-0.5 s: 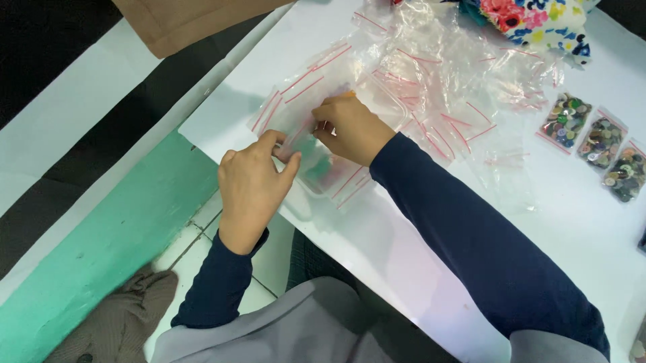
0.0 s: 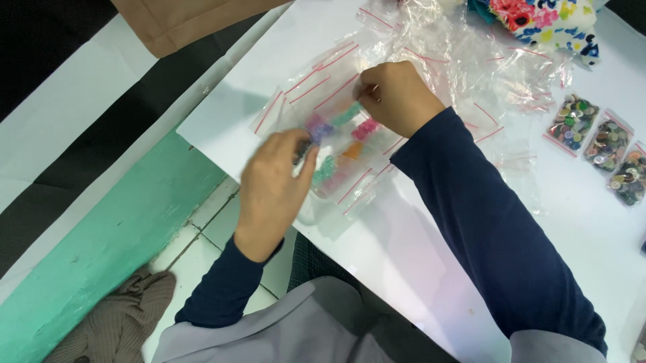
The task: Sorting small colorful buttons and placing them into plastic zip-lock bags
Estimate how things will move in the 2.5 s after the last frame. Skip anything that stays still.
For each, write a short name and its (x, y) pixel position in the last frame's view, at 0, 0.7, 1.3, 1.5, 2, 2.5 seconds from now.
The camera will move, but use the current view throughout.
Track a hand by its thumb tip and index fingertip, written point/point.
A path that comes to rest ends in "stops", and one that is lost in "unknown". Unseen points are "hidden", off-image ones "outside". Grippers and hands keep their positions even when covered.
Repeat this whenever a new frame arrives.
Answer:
left hand: (314, 150)/(308, 140) (333, 151)/(330, 133) (342, 152)/(337, 145) (343, 151)/(339, 147) (356, 147)/(342, 149) (362, 158)/(344, 157)
right hand: (369, 94)/(357, 101) (360, 129)/(345, 129) (354, 132)/(351, 132) (357, 132)/(346, 126) (356, 131)/(358, 133) (361, 127)/(376, 139)

